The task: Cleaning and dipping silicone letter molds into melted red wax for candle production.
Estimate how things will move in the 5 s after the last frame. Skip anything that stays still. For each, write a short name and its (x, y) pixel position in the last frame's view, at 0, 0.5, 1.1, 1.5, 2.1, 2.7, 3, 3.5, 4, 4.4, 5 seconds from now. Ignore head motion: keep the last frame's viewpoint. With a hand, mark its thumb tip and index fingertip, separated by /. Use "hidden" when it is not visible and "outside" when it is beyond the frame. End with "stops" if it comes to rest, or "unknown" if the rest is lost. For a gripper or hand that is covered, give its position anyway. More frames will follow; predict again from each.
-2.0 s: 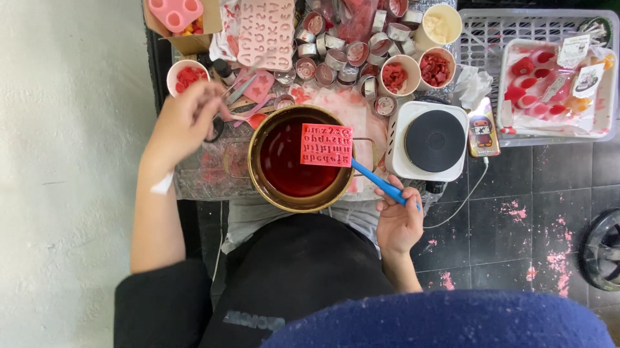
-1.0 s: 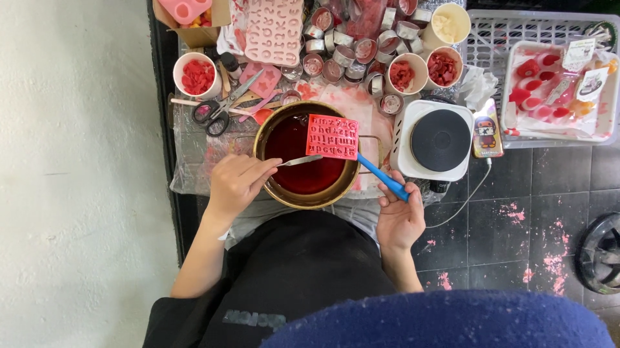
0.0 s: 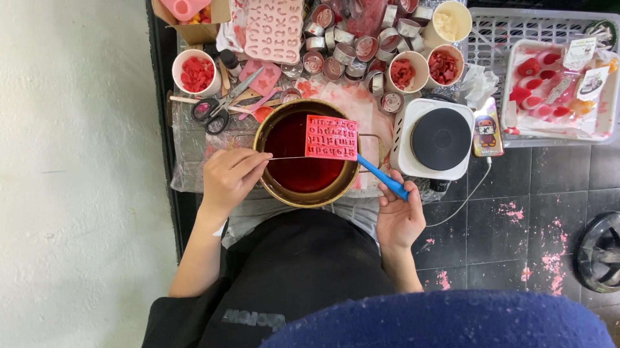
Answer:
small pink silicone alphabet mold: (331, 137) (330, 140) (325, 146) (321, 148) (317, 150) (313, 155) (311, 157) (309, 159) (309, 158) (311, 156) (320, 148)
blue silicone spatula: (377, 172) (376, 174) (373, 177) (370, 177) (369, 179) (366, 181) (366, 181) (365, 182) (364, 181) (366, 180) (371, 177)
thin metal scraper knife: (282, 159) (281, 159) (276, 143) (275, 132) (273, 122) (278, 123) (292, 124) (312, 124) (318, 119) (275, 102) (255, 106)
left hand: (266, 161)/(267, 155) (266, 161)/(267, 155) (262, 148)/(262, 142) (263, 135)/(264, 130) (250, 119)/(251, 112) (257, 119)/(261, 112) (272, 118)/(275, 114) (295, 114)/(296, 111) (303, 111)/(304, 108) (257, 100)/(254, 94) (235, 128)/(239, 122)

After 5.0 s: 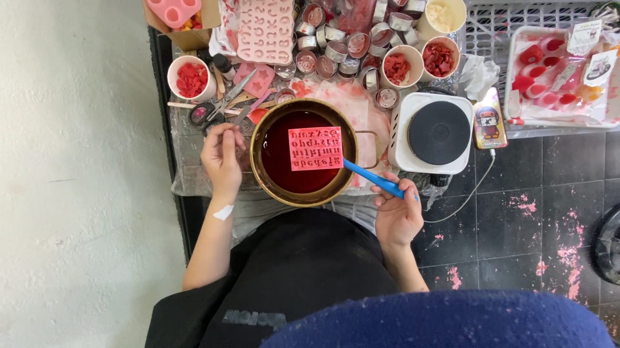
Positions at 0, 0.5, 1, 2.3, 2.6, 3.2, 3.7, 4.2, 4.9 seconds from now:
small pink silicone alphabet mold: (316, 149) (321, 146) (324, 143) (323, 143) (322, 143) (326, 141) (317, 143) (315, 142) (337, 140)
blue silicone spatula: (368, 176) (371, 175) (372, 173) (371, 171) (371, 171) (370, 173) (382, 168) (343, 156) (399, 152)
thin metal scraper knife: (249, 110) (261, 86) (281, 81) (249, 130) (251, 132) (254, 132) stops
brass-colored pot of red wax: (304, 152) (324, 139) (328, 132) stops
left hand: (230, 133)/(234, 126) (251, 102)/(255, 96) (268, 91)/(272, 90) (239, 137)/(237, 133) (240, 139)/(238, 135) (244, 138)/(242, 135) stops
right hand: (413, 188)/(401, 187) (418, 189)/(406, 188) (419, 189)/(406, 188) (418, 187)/(406, 186) (418, 186)/(405, 186) (407, 191)/(394, 188) (422, 193)/(412, 184) (384, 163)/(376, 162) (454, 157)/(444, 158)

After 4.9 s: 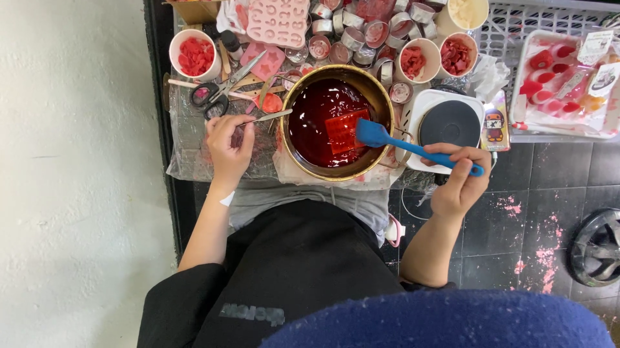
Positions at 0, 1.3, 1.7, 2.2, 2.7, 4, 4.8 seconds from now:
small pink silicone alphabet mold: (348, 131) (348, 128) (346, 129) (345, 130) (324, 136) (328, 103) (342, 115)
blue silicone spatula: (412, 148) (416, 148) (383, 136) (411, 140) (400, 165) (365, 147) (378, 155)
thin metal scraper knife: (263, 118) (263, 120) (262, 119) (265, 119) (266, 118) (265, 118) (286, 139)
left hand: (252, 124)/(251, 121) (252, 125)/(252, 122) (251, 125)/(251, 122) (253, 125)/(253, 122) (253, 124)/(253, 121) (253, 124)/(252, 121) (270, 140)/(271, 137)
right hand: (468, 157)/(457, 156) (450, 166)/(449, 165) (419, 147)/(416, 147) (449, 156)/(444, 155) (451, 182)/(439, 178) (398, 172)/(389, 169) (422, 185)/(412, 179)

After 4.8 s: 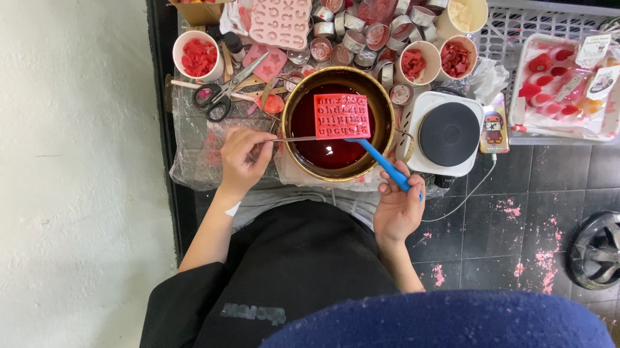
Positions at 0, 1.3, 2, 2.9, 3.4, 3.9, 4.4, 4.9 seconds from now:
small pink silicone alphabet mold: (342, 117) (339, 133) (332, 142) (328, 145) (328, 146) (335, 138) stops
blue silicone spatula: (377, 157) (381, 167) (381, 172) (379, 174) (379, 173) (383, 171) stops
thin metal scraper knife: (286, 140) (291, 115) (290, 118) (319, 108) (334, 100) (317, 110) (341, 134) (312, 106)
left hand: (270, 140)/(271, 138) (275, 117)/(277, 116) (271, 110)/(274, 104) (301, 98)/(306, 95) (319, 92)/(322, 89) (302, 110)/(302, 108) (325, 137)/(329, 131) (296, 109)/(297, 105)

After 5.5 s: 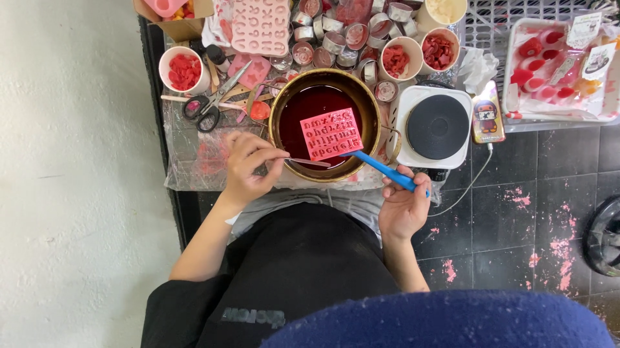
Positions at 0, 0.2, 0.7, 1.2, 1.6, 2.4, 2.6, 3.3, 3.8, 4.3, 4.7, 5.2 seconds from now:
small pink silicone alphabet mold: (331, 134) (331, 134) (337, 129) (343, 125) (337, 129) (313, 136) (291, 138) (247, 148) (235, 161) stops
blue silicone spatula: (378, 166) (377, 166) (380, 162) (386, 160) (382, 161) (364, 165) (346, 161) (303, 145) (284, 147) (295, 151) (300, 160) (296, 160)
thin metal scraper knife: (300, 160) (288, 143) (291, 144) (295, 155) (262, 126) (229, 102) (181, 110) (216, 137) (242, 156) (243, 152) (198, 153) (204, 162)
left hand: (282, 156)/(284, 156) (271, 144)/(273, 141) (278, 147)/(279, 143) (278, 156)/(279, 155) (249, 136)/(251, 134) (226, 103)/(232, 105) (176, 122)/(183, 122) (155, 149)/(164, 156) (234, 171)/(219, 160) (251, 182)/(227, 156) (191, 167)/(187, 160) (205, 181)/(194, 172)
right hand: (426, 184)/(416, 181) (426, 184)/(417, 180) (430, 183)/(420, 179) (434, 182)/(425, 180) (431, 182)/(421, 180) (416, 180)/(404, 179) (399, 170)/(390, 171) (350, 128)/(339, 130) (317, 124)/(308, 130) (334, 124)/(324, 127) (338, 146)/(334, 148) (329, 153)/(327, 153)

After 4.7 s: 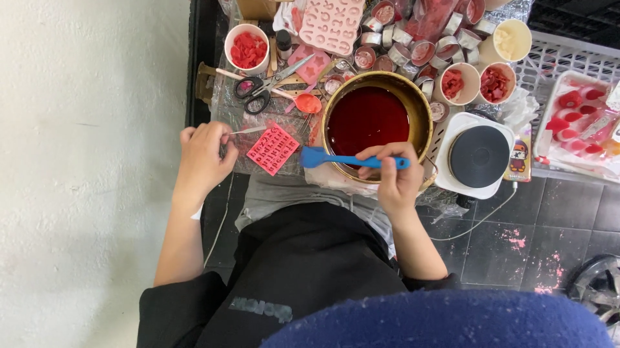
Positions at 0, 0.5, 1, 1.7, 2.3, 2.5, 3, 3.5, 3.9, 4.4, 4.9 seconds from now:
blue silicone spatula: (349, 159) (344, 158) (334, 145) (409, 168) (382, 166) (377, 164) (387, 156) (338, 146) (335, 145) (331, 148) (330, 163)
thin metal scraper knife: (242, 131) (244, 142) (260, 153) (279, 127) (262, 108) (251, 108) (246, 109) stops
left hand: (232, 144)/(230, 136) (240, 160)/(232, 150) (255, 164)/(244, 158) (262, 131)/(257, 130) (257, 116)/(255, 118) (242, 116)/(240, 118) (234, 119)/(235, 119) stops
right hand: (391, 153)/(384, 154) (381, 158)/(375, 158) (364, 143)/(361, 144) (476, 202)/(461, 192) (415, 192)/(415, 187) (416, 190)/(415, 185) (445, 184)/(434, 175) (385, 163)/(379, 156) (375, 163)/(370, 158) (370, 165)/(365, 160) (368, 169)/(371, 171)

